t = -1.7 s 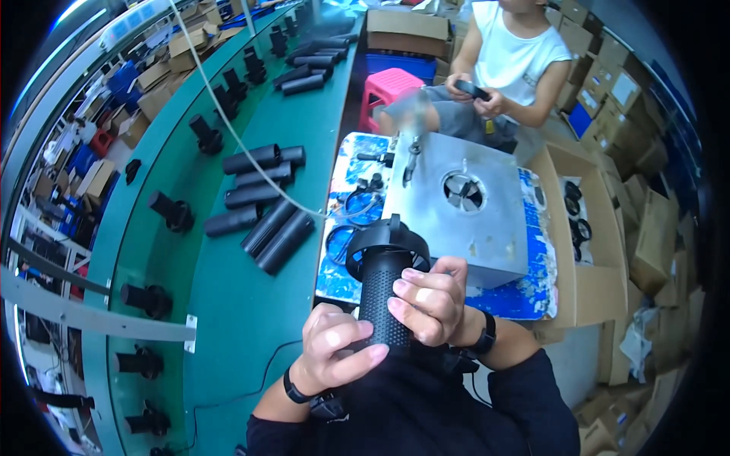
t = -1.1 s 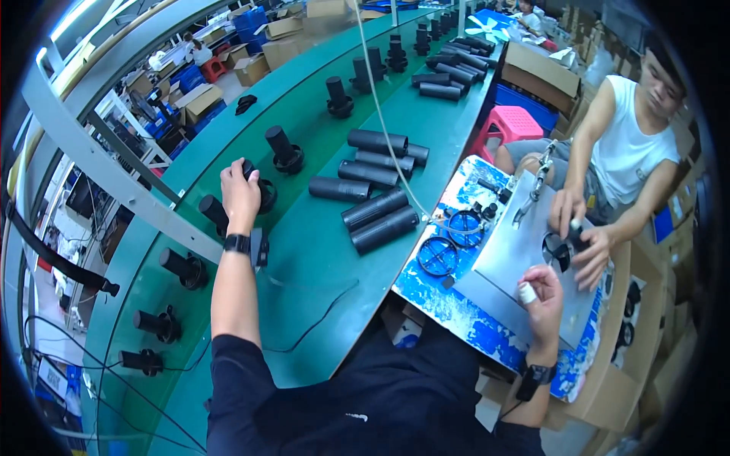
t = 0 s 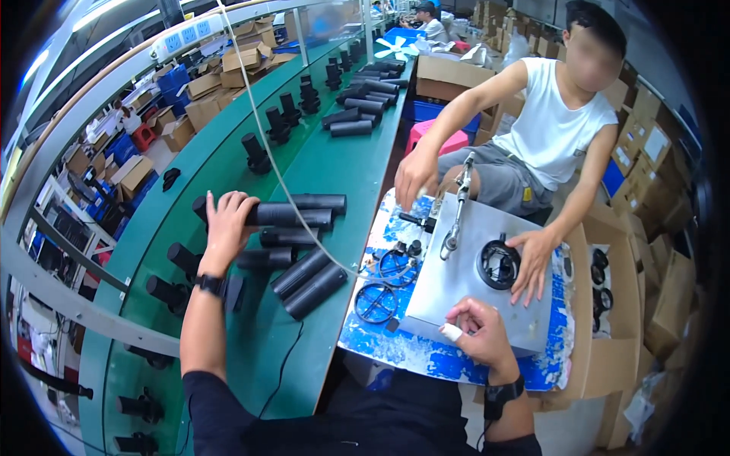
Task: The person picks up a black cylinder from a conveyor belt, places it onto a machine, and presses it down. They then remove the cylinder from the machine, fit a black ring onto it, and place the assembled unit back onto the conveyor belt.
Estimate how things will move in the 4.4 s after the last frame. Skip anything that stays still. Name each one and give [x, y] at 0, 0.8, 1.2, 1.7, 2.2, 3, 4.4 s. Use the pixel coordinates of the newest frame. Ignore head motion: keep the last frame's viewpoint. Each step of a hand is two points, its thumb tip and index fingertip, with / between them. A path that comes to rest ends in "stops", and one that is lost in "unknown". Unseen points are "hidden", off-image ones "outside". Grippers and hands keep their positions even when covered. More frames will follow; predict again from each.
black perforated cylinder: [267, 213] [458, 349] [437, 367] [451, 388] [441, 396] [528, 283] [509, 246]
left hand: [255, 227]/[256, 200] [379, 333]/[385, 319] [381, 335]/[386, 325] [383, 330]/[388, 321] [381, 327]/[385, 318] [492, 297]/[502, 285] [368, 300]/[377, 300]
right hand: [443, 332]/[450, 320] [434, 383]/[450, 329] [429, 380]/[435, 344] [445, 389]/[448, 365] [418, 411]/[435, 374] [516, 294]/[522, 260] [491, 253]/[525, 233]

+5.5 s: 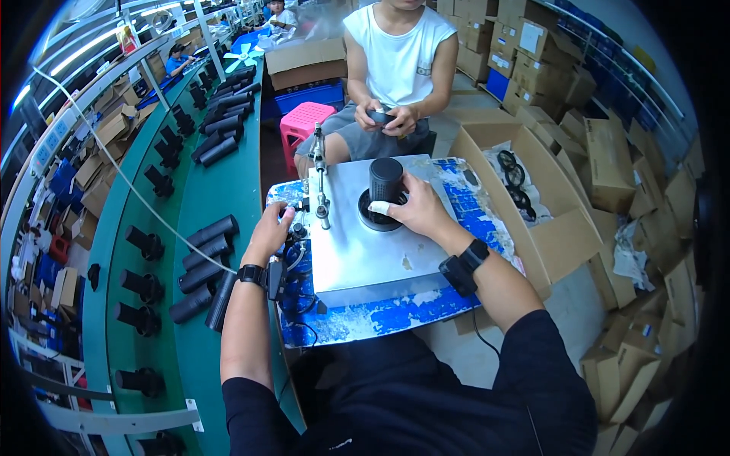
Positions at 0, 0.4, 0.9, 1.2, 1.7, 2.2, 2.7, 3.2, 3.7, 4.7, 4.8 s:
black perforated cylinder: [384, 190] [416, 126] [318, 347] [223, 345] [142, 331] [144, 322] [141, 294] stops
black perforated cylinder: [192, 304] [192, 304] [192, 304] [192, 304] [192, 304] [192, 304] [192, 309] [250, 347] [424, 183] [394, 181] [392, 183]
left hand: [293, 214]/[285, 204] [296, 316]/[280, 289] [328, 387]/[313, 391] [227, 368]/[189, 358] [137, 323]/[121, 322] [138, 317]/[122, 312] [193, 329]/[177, 308] [220, 331]/[238, 269] [302, 314]/[307, 305] [301, 307]/[305, 300] [300, 308]/[304, 301]
right hand: [379, 208]/[388, 181] [397, 144]/[409, 115] [310, 365]/[298, 371] [329, 307]/[319, 286] [338, 304]/[331, 292] [339, 307]/[331, 291] [335, 307]/[326, 292] [302, 349]/[284, 310] [434, 162]/[409, 156] [376, 190]/[395, 164] [372, 189]/[395, 164]

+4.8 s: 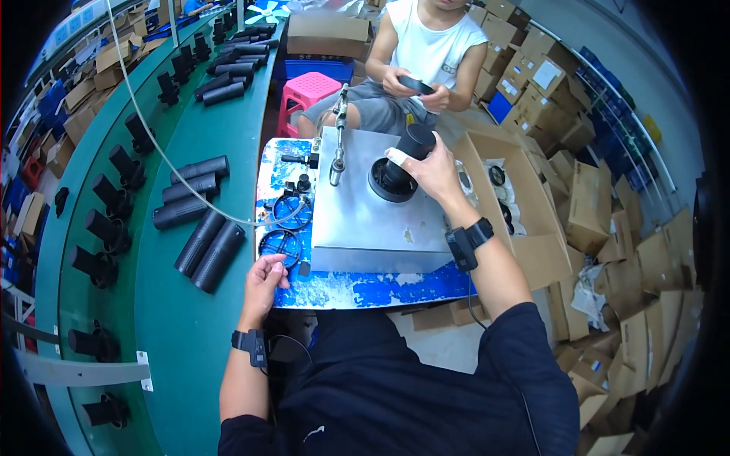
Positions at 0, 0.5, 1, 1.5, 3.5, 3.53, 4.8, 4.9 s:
black perforated cylinder: [406, 156] [401, 158] [406, 157] [411, 154] [331, 296] [326, 297] [100, 234] [100, 234]
left hand: [279, 264]/[285, 258] [278, 262]/[283, 257] [284, 222]/[286, 216] [290, 161]/[288, 150] [344, 352]/[336, 348] [342, 353]/[332, 350] [165, 228]/[160, 199] [168, 234]/[161, 208]
right hand: [389, 156]/[412, 141] [387, 168]/[404, 141] [386, 175]/[400, 150] [398, 179]/[395, 152] [333, 317]/[333, 319] [330, 317]/[329, 320] [350, 259]/[346, 242] [351, 261]/[347, 244]

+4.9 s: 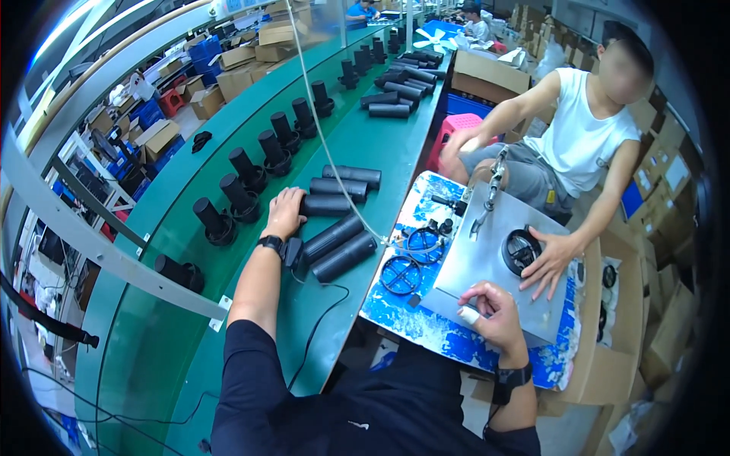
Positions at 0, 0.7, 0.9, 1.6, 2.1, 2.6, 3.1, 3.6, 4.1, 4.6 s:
black perforated cylinder: [324, 205] [458, 302] [482, 316] [566, 274] [547, 234] [537, 235] [538, 237] [538, 236] [533, 236] [530, 233]
left hand: [302, 216]/[305, 192] [406, 324]/[397, 291] [414, 331]/[415, 305] [402, 321]/[409, 307] [401, 322]/[409, 312] stops
right hand: [461, 313]/[464, 298] [444, 323]/[463, 278] [486, 320]/[490, 289] [578, 275]/[578, 259] [536, 231]/[557, 221] [521, 237]/[549, 224] [523, 247]/[536, 229] [532, 231]/[535, 220] [525, 212]/[537, 208] [523, 211]/[535, 206]

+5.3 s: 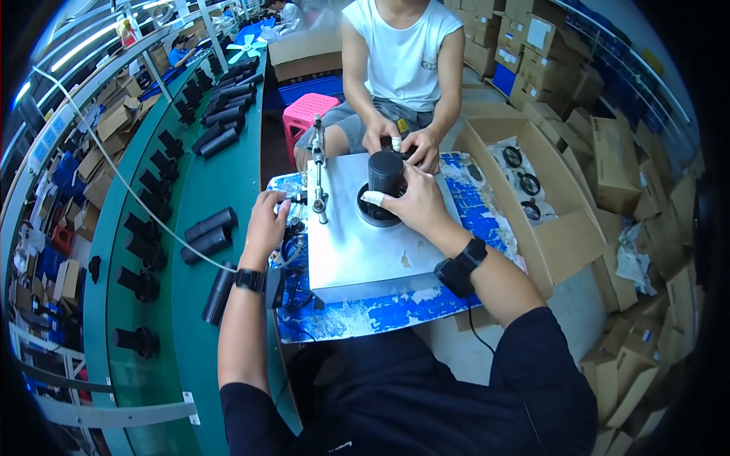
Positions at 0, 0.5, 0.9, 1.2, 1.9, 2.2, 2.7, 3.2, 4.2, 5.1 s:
black perforated cylinder: [384, 182] [381, 183] [491, 107] [328, 332] [136, 344] [133, 338] stops
black perforated cylinder: [205, 245] [205, 245] [205, 245] [205, 245] [205, 245] [205, 245] [214, 245] [156, 329] [384, 257] [436, 203]
left hand: [286, 200]/[282, 193] [282, 204]/[276, 195] [279, 343]/[267, 323] [350, 377]/[340, 375] [135, 339]/[116, 333] [138, 339]/[120, 337] [212, 262]/[197, 241] [177, 334]/[152, 312] [607, 119]/[639, 114] [244, 369]/[246, 363]
right hand: [374, 195]/[391, 171] [369, 197]/[387, 172] [488, 123]/[481, 73] [337, 351]/[327, 349] [357, 286]/[350, 266] [355, 297]/[349, 282] [348, 294]/[347, 282] [349, 299]/[347, 283] [382, 300]/[366, 275] [442, 198]/[426, 181]

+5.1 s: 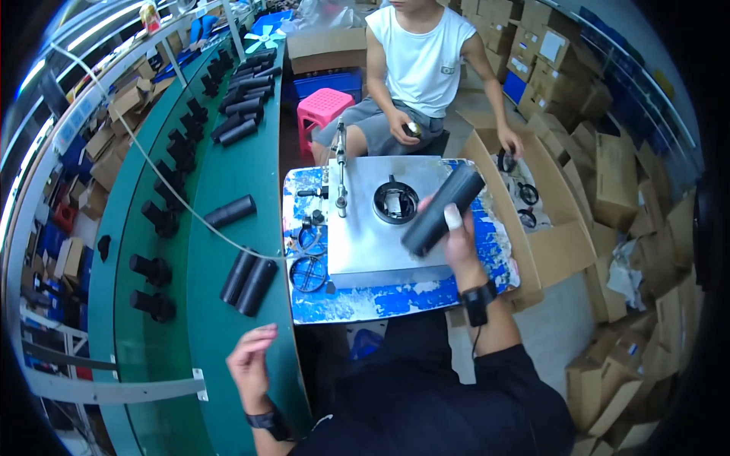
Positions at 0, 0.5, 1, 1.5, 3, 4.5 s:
black perforated cylinder: [443, 210] [413, 180] [403, 183] [397, 184] [401, 187] [392, 187]
left hand: [263, 346]/[267, 340] [298, 347]/[305, 352] [306, 348]/[310, 353] [321, 332]/[329, 336] [328, 318]/[331, 318] [297, 197]/[292, 189]
right hand: [449, 207]/[435, 190] [403, 190]/[419, 166] [389, 179]/[408, 151] [389, 188]/[394, 163] [403, 205]/[395, 172] [391, 202]/[395, 180]

